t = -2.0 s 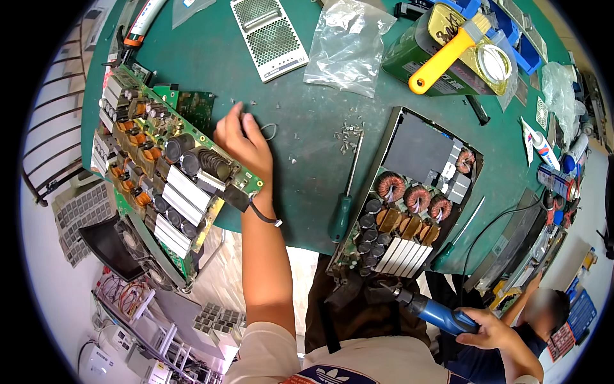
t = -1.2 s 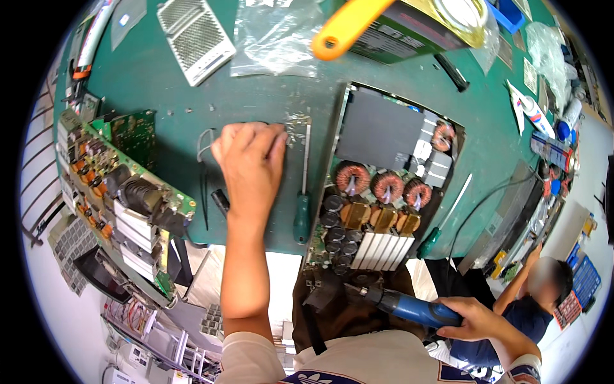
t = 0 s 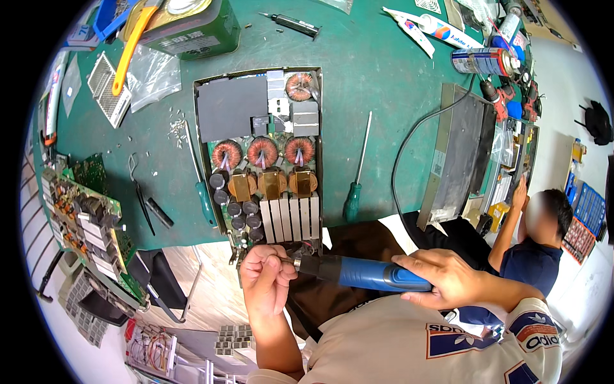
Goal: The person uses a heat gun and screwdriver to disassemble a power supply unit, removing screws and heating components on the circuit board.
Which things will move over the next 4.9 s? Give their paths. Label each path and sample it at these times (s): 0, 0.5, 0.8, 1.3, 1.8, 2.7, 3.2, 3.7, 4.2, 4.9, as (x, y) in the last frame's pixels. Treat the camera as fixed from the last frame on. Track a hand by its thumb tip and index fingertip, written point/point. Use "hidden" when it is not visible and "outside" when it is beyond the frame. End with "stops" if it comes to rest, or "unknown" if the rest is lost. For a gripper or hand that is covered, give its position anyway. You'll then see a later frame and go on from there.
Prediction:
blue electric screwdriver: (365, 274) (337, 311) (325, 337) (356, 344) (370, 317) (358, 285) (357, 282) (354, 279) (349, 276) (346, 279)
small silver screw: (284, 260) (252, 286) (245, 288) (304, 272) (319, 287) hidden hidden hidden hidden hidden
left hand: (269, 257)/(272, 255) (236, 289)/(238, 282) (231, 288)/(236, 284) (291, 267)/(300, 266) (320, 278)/(321, 267) (335, 254)/(339, 258) (333, 253)/(340, 257) (331, 250)/(339, 256) (328, 248)/(341, 253) (324, 251)/(338, 257)
right hand: (408, 296)/(397, 259) (391, 325)/(373, 299) (378, 353)/(363, 335) (380, 367)/(379, 349) (394, 344)/(390, 311) (375, 327)/(372, 295) (370, 325)/(367, 293) (367, 322)/(363, 290) (363, 319)/(358, 288) (360, 323)/(354, 291)

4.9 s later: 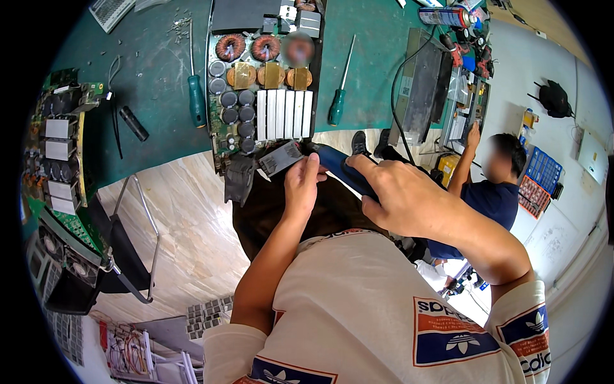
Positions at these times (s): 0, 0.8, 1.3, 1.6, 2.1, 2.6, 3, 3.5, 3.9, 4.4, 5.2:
blue electric screwdriver: (343, 170) (342, 168) (342, 167) (340, 167) (338, 167) (336, 166) (337, 166) (342, 152) (347, 144) (340, 148) (357, 163)
small black cooling fan: (280, 158) (280, 158) (280, 158) (280, 158) (280, 158) (280, 158) (281, 157) (281, 141) (283, 135) stops
left hand: (313, 153)/(325, 163) (313, 153)/(324, 162) (314, 154)/(324, 162) (312, 155)/(322, 160) (311, 155)/(321, 161) (318, 172)/(322, 180) (283, 171)/(272, 155) (284, 159)/(274, 140) (306, 160)/(319, 163) (326, 141)/(352, 153) (349, 143)/(366, 157)
right hand: (376, 200)/(363, 167) (375, 200)/(364, 166) (377, 200)/(364, 164) (376, 199)/(364, 162) (374, 199)/(359, 157) (372, 199)/(357, 156) (369, 197)/(357, 157) (373, 181)/(364, 139) (376, 174)/(361, 132) (372, 179)/(356, 140) (393, 201)/(372, 144)

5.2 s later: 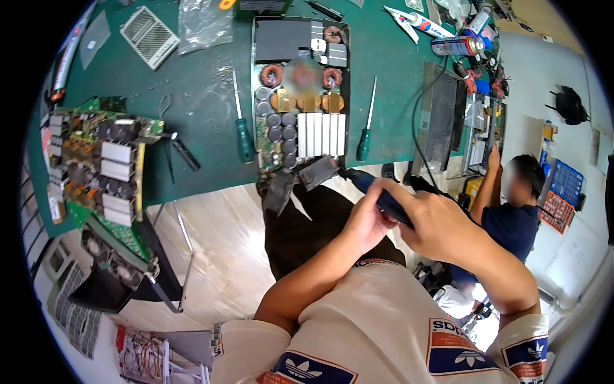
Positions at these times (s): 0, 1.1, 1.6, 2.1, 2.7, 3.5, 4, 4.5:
blue electric screwdriver: (382, 197) (413, 186) (415, 166) (411, 173) (417, 178) (382, 209) (363, 240) (370, 226)
small silver screw: hidden hidden hidden (221, 74) (223, 98) (228, 149) (254, 179) (290, 183)
left hand: (376, 179)/(390, 190) (213, 86)/(209, 82) (221, 76)/(218, 71) (222, 78)/(221, 72) (225, 75)/(221, 71) (224, 156)/(220, 145) (242, 181)/(248, 172) (281, 184)/(285, 182)
right hand: (410, 228)/(393, 182) (447, 235)/(452, 177) (452, 216)/(453, 156) (446, 225)/(450, 162) (448, 230)/(455, 168) (419, 254)/(427, 199) (412, 272)/(406, 238) (421, 260)/(401, 227)

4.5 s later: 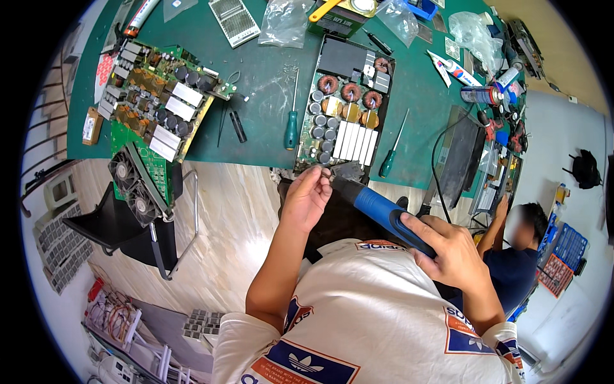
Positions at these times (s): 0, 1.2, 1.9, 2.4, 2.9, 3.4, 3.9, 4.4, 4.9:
blue electric screwdriver: (383, 211) (392, 191) (400, 186) (401, 179) (410, 176) (415, 177) (416, 179) (409, 184) (384, 196)
small black cooling fan: hidden (313, 177) (313, 194) (313, 197) (309, 188) (314, 189) (311, 183) stops
small black cooling fan: (349, 171) (349, 171) (349, 171) (349, 171) (349, 171) (349, 171) (341, 191) (329, 202) (330, 188)
small silver screw: (321, 171) (331, 159) (341, 146) (342, 144) (351, 143) (356, 141) (361, 144) (352, 152) hidden
left hand: (313, 169)/(317, 168) (319, 190)/(306, 183) (320, 200)/(301, 196) (316, 206)/(305, 196) (315, 194)/(301, 177) (330, 196)/(314, 183) (335, 202)/(329, 189) (325, 216)/(319, 203) (326, 199)/(319, 189)
right hand: (421, 252)/(408, 213) (425, 225)/(412, 185) (428, 220)/(422, 181) (432, 210)/(423, 173) (440, 208)/(432, 171) (443, 209)/(435, 172) (445, 211)/(437, 174) (439, 215)/(429, 179) (413, 221)/(399, 187)

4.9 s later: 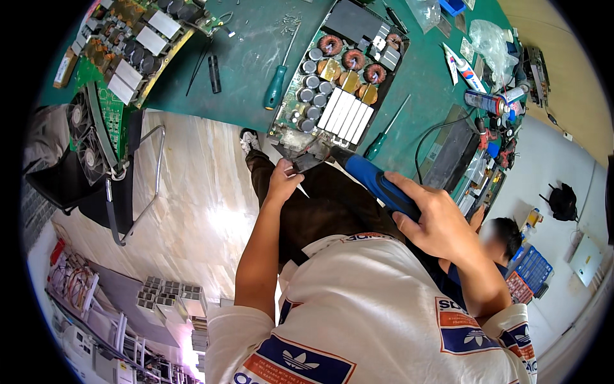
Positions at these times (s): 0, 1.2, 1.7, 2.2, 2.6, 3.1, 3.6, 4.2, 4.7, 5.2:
blue electric screwdriver: (376, 182) (362, 169) (361, 166) (359, 165) (356, 163) (356, 162) (351, 156) (352, 151) (352, 151) (388, 201)
left hand: (298, 174)/(292, 162) (343, 158)/(348, 169) (342, 156)/(350, 166) (339, 153)/(349, 165) (339, 139)/(353, 151) (339, 137)/(350, 149) (335, 138)/(353, 145) (335, 133)/(353, 142) (336, 131)/(351, 140) (364, 177)/(388, 194)
right hand: (405, 219)/(396, 176) (383, 198)/(372, 156) (382, 195)/(371, 154) (378, 194)/(368, 152) (373, 190)/(362, 153) (373, 188)/(357, 145) (372, 187)/(344, 159) (370, 181)/(341, 155) (378, 188)/(336, 153) (418, 244)/(400, 192)

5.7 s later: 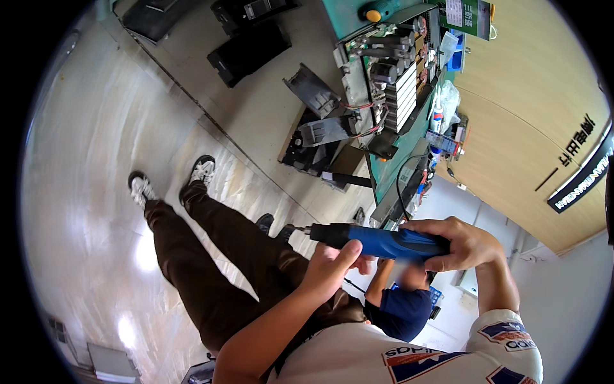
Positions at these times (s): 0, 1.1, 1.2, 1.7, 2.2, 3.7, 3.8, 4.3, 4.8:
blue electric screwdriver: (382, 242) (431, 194) (453, 192) (475, 171) (483, 143) (462, 133) (462, 133) (460, 132) (462, 114)
left hand: (355, 242)/(370, 247) (426, 176)/(421, 192) (444, 165)/(438, 186) (475, 137)/(456, 154) (495, 119)/(473, 124) (445, 118)/(443, 121) (443, 118)/(442, 121) (444, 115)/(441, 118) (442, 94)/(451, 105)
right hand: (427, 267)/(406, 227) (454, 246)/(457, 190) (472, 240)/(473, 188) (508, 215)/(478, 185) (508, 170)/(476, 161) (499, 170)/(484, 119) (498, 169)/(483, 118) (497, 169)/(482, 117) (511, 142)/(489, 99)

